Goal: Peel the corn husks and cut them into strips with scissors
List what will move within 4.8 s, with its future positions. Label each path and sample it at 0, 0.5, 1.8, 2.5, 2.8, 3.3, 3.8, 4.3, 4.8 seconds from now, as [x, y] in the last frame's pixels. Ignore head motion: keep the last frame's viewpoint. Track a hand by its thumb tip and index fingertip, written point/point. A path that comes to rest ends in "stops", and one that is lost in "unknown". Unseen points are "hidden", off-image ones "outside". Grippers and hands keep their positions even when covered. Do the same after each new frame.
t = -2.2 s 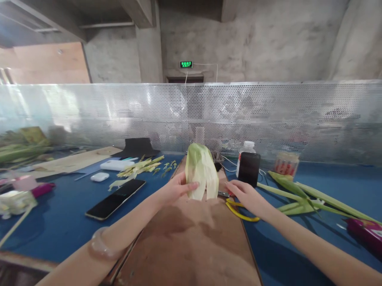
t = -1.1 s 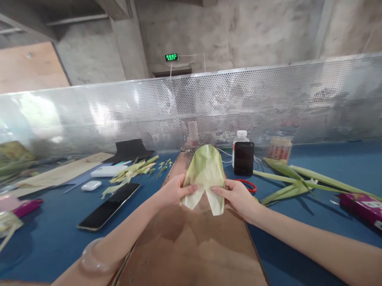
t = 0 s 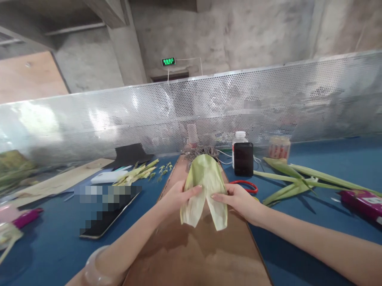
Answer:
pale green corn husk: [205, 184] [205, 185] [207, 190] [206, 188] [207, 188] [207, 188] [209, 196] [210, 204] [211, 205]
left hand: [201, 188]/[202, 186] [203, 188]/[200, 190] [205, 193]/[200, 199] [204, 193]/[190, 199] [204, 194]/[190, 199] [203, 194]/[190, 199] [204, 198]/[197, 202] [208, 193]/[206, 197] [208, 197]/[206, 202]
right hand: [212, 195]/[209, 194] [211, 197]/[210, 200] [212, 195]/[208, 194] [212, 199]/[210, 200] [212, 200]/[212, 201] [213, 200]/[212, 202] [214, 195]/[209, 196] [210, 200]/[209, 202] [213, 205]/[216, 210]

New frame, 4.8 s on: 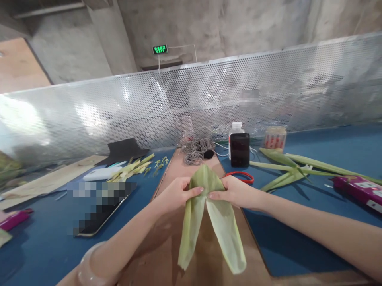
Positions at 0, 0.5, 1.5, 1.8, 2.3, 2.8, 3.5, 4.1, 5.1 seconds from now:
pale green corn husk: [208, 197] [209, 197] [214, 210] [211, 210] [213, 206] [219, 192] [222, 183] [221, 182] [218, 178]
left hand: [205, 190]/[203, 194] [206, 192]/[203, 197] [195, 186]/[197, 189] [197, 186]/[198, 186] [205, 205]/[212, 192] [199, 204]/[204, 172] [203, 205]/[210, 193] [213, 221]/[215, 190] [216, 208]/[216, 184]
right hand: [210, 198]/[213, 202] [211, 199]/[214, 205] [209, 187]/[209, 192] [209, 186]/[205, 186] [209, 186]/[209, 189] [217, 177]/[217, 179] [220, 169]/[219, 170] [224, 163]/[223, 166] [215, 174]/[217, 162]

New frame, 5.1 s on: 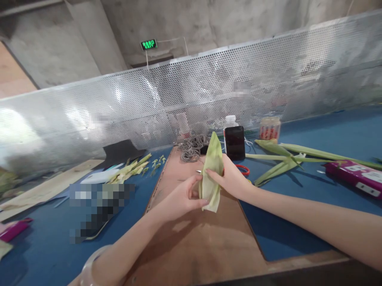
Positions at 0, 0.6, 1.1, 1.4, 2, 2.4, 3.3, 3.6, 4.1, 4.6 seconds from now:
pale green corn husk: [212, 172] [209, 173] [208, 164] [203, 162] [202, 165] [204, 167] [215, 180] [214, 177] [208, 175] [206, 173]
left hand: [210, 202]/[210, 179] [207, 199]/[210, 172] [205, 193]/[206, 171] [204, 189]/[202, 166] [203, 190]/[199, 160] [205, 194]/[202, 164] unknown
right hand: [209, 169]/[211, 157] [207, 187]/[216, 146] [205, 181]/[225, 141] [206, 183]/[200, 162] [204, 191]/[206, 158] [211, 185]/[207, 155] [224, 172]/[214, 148] [223, 172]/[214, 146] [210, 193]/[209, 153] [211, 200]/[205, 162]

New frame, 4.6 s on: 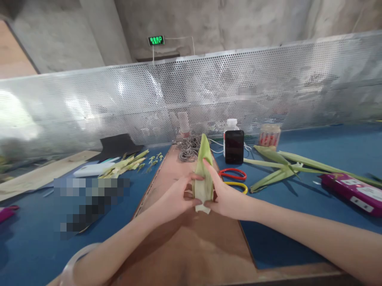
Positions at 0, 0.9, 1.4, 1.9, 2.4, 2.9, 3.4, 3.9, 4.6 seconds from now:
pale green corn husk: [204, 175] [197, 171] [199, 168] [194, 167] [178, 157] [154, 148] [139, 146] [153, 146] [158, 147]
red and yellow handled scissors: [227, 178] [227, 178] [227, 178] [227, 178] [223, 179] [218, 175] [205, 185] [201, 186] [203, 183]
left hand: [202, 201]/[202, 180] [199, 196]/[195, 185] [199, 195]/[199, 175] [198, 193]/[206, 177] [188, 179]/[189, 161] [170, 162]/[164, 147] [161, 157]/[151, 143] [173, 164]/[165, 145] [178, 167]/[168, 146]
right hand: [206, 203]/[204, 163] [209, 202]/[195, 170] [205, 199]/[203, 161] [202, 192]/[209, 155] [222, 182]/[230, 179] [221, 179]/[223, 173] [198, 190]/[205, 188] [195, 191]/[202, 190] [196, 188]/[204, 186]

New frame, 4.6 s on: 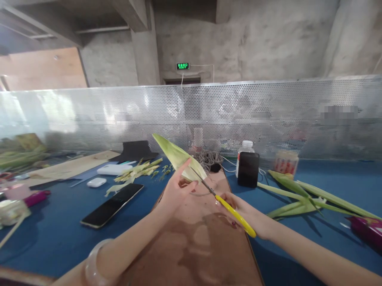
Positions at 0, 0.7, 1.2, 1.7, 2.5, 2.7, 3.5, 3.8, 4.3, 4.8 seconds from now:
pale green corn husk: [181, 160] [179, 160] [178, 159] [189, 165] [207, 176] [209, 178] [212, 184] [210, 180] stops
red and yellow handled scissors: [222, 201] [222, 201] [221, 202] [224, 206] [232, 197] stops
right hand: [215, 205]/[220, 204] [216, 205]/[220, 206] [216, 208]/[219, 206] [214, 208]/[223, 206] [217, 199]/[225, 193] [215, 202]/[223, 194] [221, 201]/[229, 189] [222, 202]/[227, 193] stops

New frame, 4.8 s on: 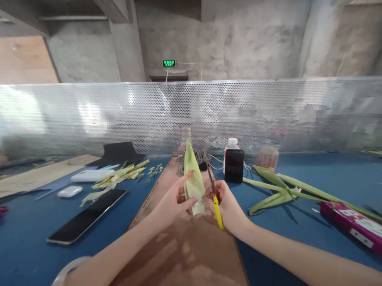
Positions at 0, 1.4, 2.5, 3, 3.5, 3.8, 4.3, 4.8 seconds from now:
pale green corn husk: [193, 180] [192, 180] [188, 178] [187, 176] [182, 171] [156, 158] [138, 154] [156, 158]
red and yellow handled scissors: [215, 196] [212, 197] [213, 195] [212, 197] [214, 195] [214, 196] [209, 200] [208, 200]
left hand: [197, 199]/[192, 173] [198, 208]/[202, 197] [198, 206]/[202, 193] [197, 202]/[194, 173] [194, 196]/[189, 169] [175, 175]/[163, 154] [166, 169]/[148, 150] [179, 177]/[166, 153]
right hand: [205, 200]/[211, 191] [207, 203]/[210, 192] [207, 202]/[212, 189] [199, 202]/[210, 193] [202, 197]/[209, 193] [200, 198]/[209, 198] [198, 204]/[207, 202] [196, 203]/[207, 203]

